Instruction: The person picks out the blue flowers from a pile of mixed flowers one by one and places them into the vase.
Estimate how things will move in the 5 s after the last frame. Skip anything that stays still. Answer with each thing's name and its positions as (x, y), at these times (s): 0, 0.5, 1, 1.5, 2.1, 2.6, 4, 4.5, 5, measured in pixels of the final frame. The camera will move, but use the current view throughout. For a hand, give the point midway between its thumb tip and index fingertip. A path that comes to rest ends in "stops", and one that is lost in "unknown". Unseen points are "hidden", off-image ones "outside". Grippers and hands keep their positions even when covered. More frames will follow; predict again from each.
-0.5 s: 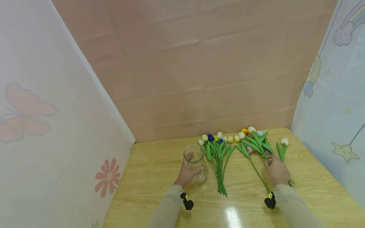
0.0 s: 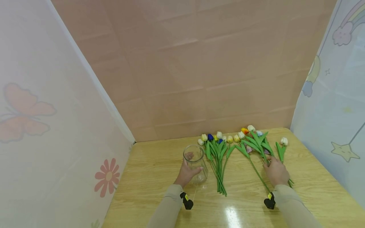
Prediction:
pale yellow tulip: (210, 155) (210, 155) (210, 155) (211, 154) (216, 147) (245, 138) (252, 148) stops
right hand: (270, 163) (244, 157) (218, 174) (219, 172) (224, 159) (251, 151) (252, 163) (223, 176) (222, 177)

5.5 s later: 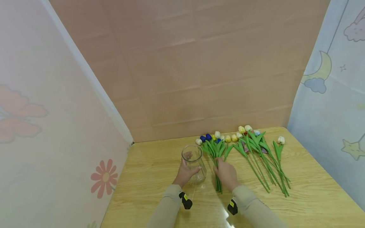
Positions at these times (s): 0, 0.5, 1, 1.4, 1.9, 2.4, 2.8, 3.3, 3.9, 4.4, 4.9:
white tulip: (210, 155) (212, 143) (249, 123) (274, 139) (274, 152) stops
white tulip: (217, 151) (217, 151) (217, 151) (217, 151) (217, 151) (217, 151) (217, 151) (218, 152) (224, 150) (241, 133) (260, 142)
right hand: (218, 165) (223, 155) (259, 140) (280, 149) (280, 166) (274, 158) (235, 159) (223, 177) (232, 161) (251, 149) (265, 158)

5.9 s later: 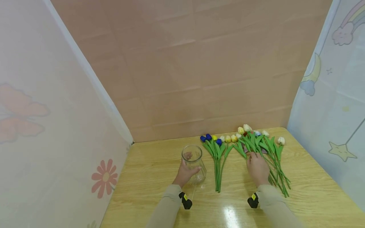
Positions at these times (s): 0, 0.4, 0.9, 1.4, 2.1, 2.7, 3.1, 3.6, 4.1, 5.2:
blue tulip with white tip: (219, 157) (219, 157) (219, 158) (220, 157) (222, 144) (220, 142) (214, 145) (200, 137) (180, 133) (191, 149)
left hand: (198, 161) (198, 161) (198, 161) (198, 161) (198, 161) (189, 143) (214, 142) (204, 136) (181, 132) (187, 145)
right hand: (252, 159) (229, 164) (224, 170) (223, 167) (225, 152) (223, 154) (219, 157) (220, 162) (224, 164) (225, 166)

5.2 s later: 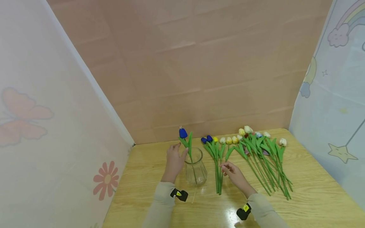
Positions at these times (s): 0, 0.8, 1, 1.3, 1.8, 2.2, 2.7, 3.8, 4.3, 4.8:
blue tulip: (216, 155) (216, 155) (216, 155) (216, 155) (215, 156) (218, 152) (222, 133) (201, 147) (169, 137) (180, 147)
left hand: (187, 147) (195, 165) (196, 164) (196, 164) (196, 164) (196, 164) (187, 157) (208, 146) (173, 136) (182, 146)
right hand: (225, 168) (223, 172) (220, 174) (220, 175) (221, 174) (223, 164) (229, 158) (218, 174) (226, 175) (226, 176)

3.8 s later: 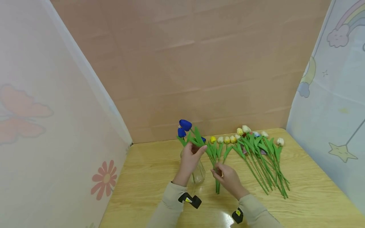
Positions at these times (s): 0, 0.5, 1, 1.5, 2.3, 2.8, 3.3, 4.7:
blue tulip: (200, 146) (168, 136) (178, 146) (183, 149) stops
pale yellow tulip: (225, 157) (225, 157) (225, 157) (225, 157) (225, 157) (225, 157) (223, 158) (260, 137)
left hand: (207, 145) (172, 135) (180, 145) (185, 151) (192, 162) (195, 162) stops
right hand: (217, 174) (224, 175) (224, 175) (224, 176) (224, 177) (225, 177) (227, 172) (269, 155)

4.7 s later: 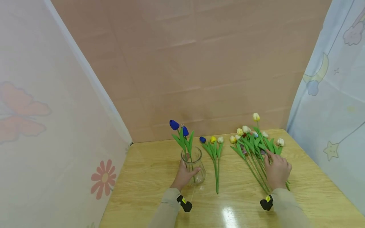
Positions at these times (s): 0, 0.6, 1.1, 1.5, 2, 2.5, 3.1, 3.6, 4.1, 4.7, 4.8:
pale yellow tulip: (262, 137) (263, 148) stops
white tulip: (219, 158) (219, 158) (219, 158) (219, 158) (225, 156) (242, 139) (258, 146) stops
right hand: (270, 155) (269, 161) (228, 160) (223, 172) (230, 162) (249, 153) (264, 159) (259, 159) (224, 171) (221, 178) (221, 179)

